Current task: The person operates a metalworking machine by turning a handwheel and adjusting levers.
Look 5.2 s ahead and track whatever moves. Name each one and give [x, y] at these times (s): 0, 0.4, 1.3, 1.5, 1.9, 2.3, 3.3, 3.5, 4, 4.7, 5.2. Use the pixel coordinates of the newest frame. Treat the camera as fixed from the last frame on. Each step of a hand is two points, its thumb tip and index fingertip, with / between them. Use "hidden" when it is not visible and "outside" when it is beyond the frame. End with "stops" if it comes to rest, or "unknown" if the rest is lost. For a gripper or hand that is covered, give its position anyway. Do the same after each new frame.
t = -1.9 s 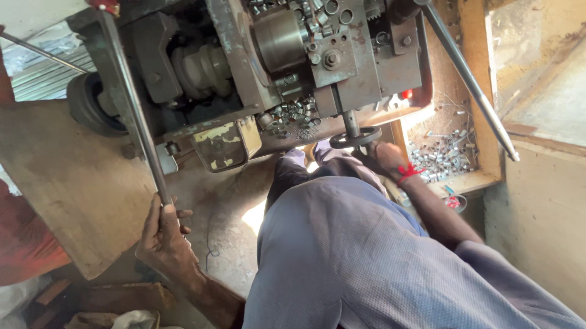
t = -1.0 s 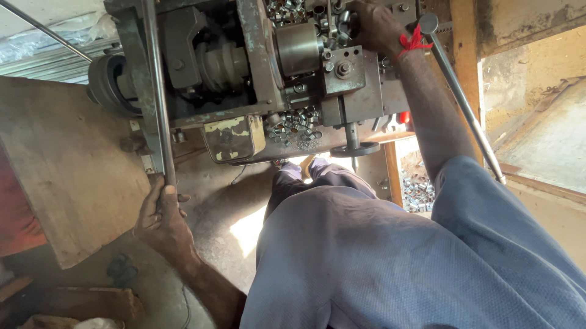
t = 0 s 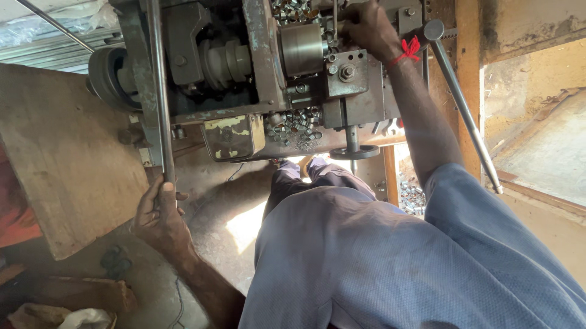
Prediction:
long steel lever with red cloth: [161, 93] [166, 96] [168, 99] [160, 101] [160, 100] [162, 98] [170, 101] [172, 102] [178, 106] [183, 110] [173, 111]
left hand: [169, 184]/[162, 177] [171, 183]/[165, 175] [170, 181]/[163, 173] [166, 187]/[160, 180] [168, 189]/[160, 184] [170, 191]/[162, 186] [176, 186]/[169, 180] [178, 187]/[170, 180] [190, 191]/[182, 178] [194, 191]/[187, 165] [202, 219]/[208, 166]
right hand: [342, 23]/[339, 21] [347, 27]/[345, 25] [357, 19]/[349, 21] [394, 6]/[392, 10] [413, 42]/[408, 44] [376, 63]/[384, 73] [301, 127]/[300, 110] [301, 112]/[302, 94] [309, 102]/[311, 79] [309, 103]/[304, 82] [321, 198]/[322, 188]

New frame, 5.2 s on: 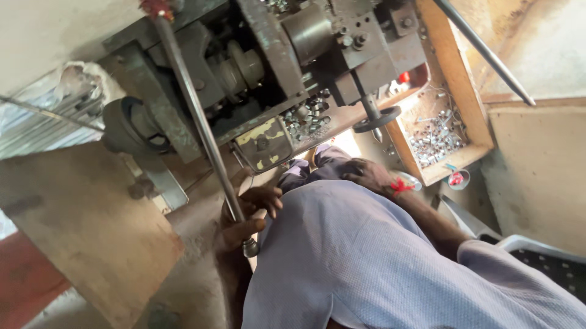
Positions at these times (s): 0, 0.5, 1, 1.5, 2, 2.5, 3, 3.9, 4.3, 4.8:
long steel lever with red cloth: [200, 121] [210, 99] [187, 105] [179, 113] [176, 115] [178, 120] [182, 121] [205, 112] stops
left hand: [260, 223]/[248, 168] [261, 222]/[260, 174] [239, 205]/[224, 194] [236, 193]/[231, 197] [231, 195]/[225, 200] [229, 201]/[224, 206] [175, 249]/[197, 240] [241, 207]/[243, 205] [232, 210]/[237, 211] [231, 210]/[235, 210]
right hand: [349, 175]/[346, 166] [398, 162]/[399, 159] [433, 26]/[434, 23] [436, 6]/outside [441, 7]/[421, 9] [442, 22]/[427, 17] [402, 156]/[406, 154] [364, 139]/[364, 144] [372, 147]/[365, 149] [383, 155]/[378, 152]

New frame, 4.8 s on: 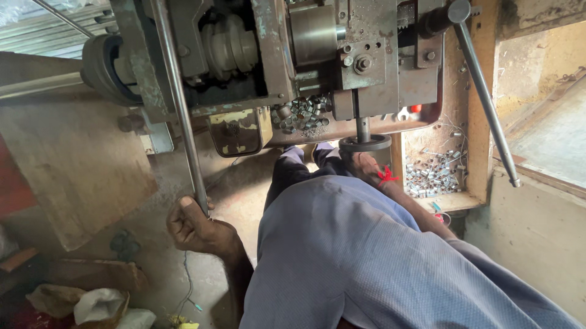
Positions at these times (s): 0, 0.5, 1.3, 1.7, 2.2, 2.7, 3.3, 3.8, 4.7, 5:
long steel lever with red cloth: [180, 102] [184, 104] [168, 105] [147, 101] [142, 106] [142, 107] [144, 106] [145, 113] stops
black handwheel: [364, 143] [364, 144] [367, 145] [368, 141] [369, 136] [368, 133] [369, 139] [368, 135] [362, 108] [363, 113]
left hand: [185, 200]/[191, 200] [192, 200]/[200, 202] [153, 210]/[166, 208] [82, 231]/[108, 214] [68, 225]/[77, 218] [74, 227]/[69, 237] [69, 219]/[87, 219] [65, 232]/[97, 221] [68, 228]/[100, 217] [68, 226]/[100, 219]
right hand: [368, 175]/[364, 170] [354, 156]/[351, 150] [352, 156]/[349, 150] [352, 160]/[348, 153] [362, 174]/[359, 167] [379, 165]/[373, 169] [382, 164]/[382, 160] [389, 163]/[388, 165] [395, 146]/[371, 156] [405, 146]/[376, 164]

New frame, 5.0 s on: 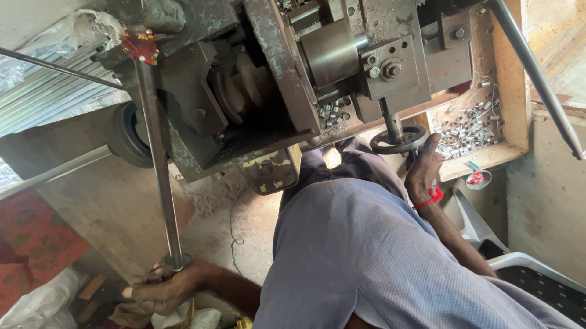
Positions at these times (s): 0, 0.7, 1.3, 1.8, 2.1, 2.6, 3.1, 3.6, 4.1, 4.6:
long steel lever with red cloth: [159, 157] [160, 158] [157, 159] [156, 158] [156, 159] [177, 157] [180, 156] [167, 164] stops
left hand: [124, 293]/[149, 274] [127, 295]/[151, 271] [124, 295]/[150, 272] [123, 289]/[154, 270] [131, 287]/[151, 274] [194, 265]/[178, 275] [197, 264]/[179, 274] [140, 299]/[147, 297] [133, 299]/[149, 281] [131, 297]/[147, 279]
right hand: [441, 136]/[407, 154] [448, 132]/[419, 154] [447, 125]/[429, 150] [386, 148]/[390, 147] [379, 158]/[378, 157] [413, 141]/[424, 126] [410, 141]/[421, 135] [388, 145]/[392, 142] [394, 146]/[391, 140] [416, 148]/[397, 159]

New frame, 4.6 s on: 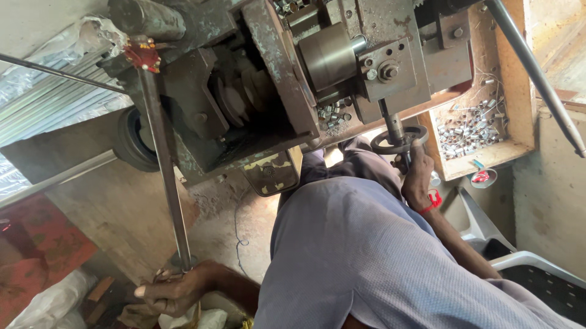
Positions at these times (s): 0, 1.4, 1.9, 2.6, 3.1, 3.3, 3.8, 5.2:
long steel lever with red cloth: [166, 163] [161, 165] [160, 165] [181, 158] [186, 161] [177, 154] [177, 153] [182, 145]
steel feed lever with round hub: [535, 73] [535, 73] [535, 73] [535, 73] [535, 73] [535, 73] outside [532, 53]
left hand: [135, 294]/[151, 276] [137, 295]/[150, 274] [137, 293]/[154, 276] [195, 270]/[204, 258] [203, 268]/[218, 260] [195, 265]/[210, 258] [200, 262]/[218, 256] [197, 254]/[213, 247]
right hand: [418, 144]/[399, 155] [397, 142]/[402, 138] [410, 141]/[412, 133] [386, 147]/[381, 139] [402, 141]/[407, 137] [433, 143]/[446, 147] outside [542, 56]/[538, 71]

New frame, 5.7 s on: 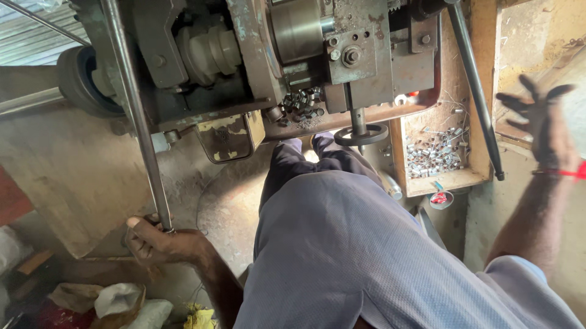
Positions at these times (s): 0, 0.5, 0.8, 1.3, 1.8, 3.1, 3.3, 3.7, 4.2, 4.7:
long steel lever with red cloth: [137, 110] [146, 113] [154, 108] [140, 102] [142, 101] [114, 117] [116, 124] [116, 118] [111, 114] [111, 118]
black handwheel: [361, 135] [361, 135] [361, 135] [358, 134] [358, 131] [360, 132] [358, 134] [356, 123] [354, 116] [356, 122]
left hand: [132, 222]/[156, 222] [133, 220]/[128, 221] [110, 240]/[122, 220] [112, 216]/[107, 210] [126, 214]/[110, 211] [87, 216]/[45, 237] [83, 222]/[47, 238] [91, 216]/[52, 231] [100, 200]/[53, 226] [55, 237]/[67, 229]
right hand: [552, 87]/[507, 81] [468, 115]/[471, 114] [380, 157]/[390, 154] [345, 135]/[352, 134] [350, 132]/[358, 129] [350, 164]/[353, 164] [346, 165]/[349, 166] [357, 162]/[356, 165] [361, 158]/[358, 164] [376, 144]/[377, 145]

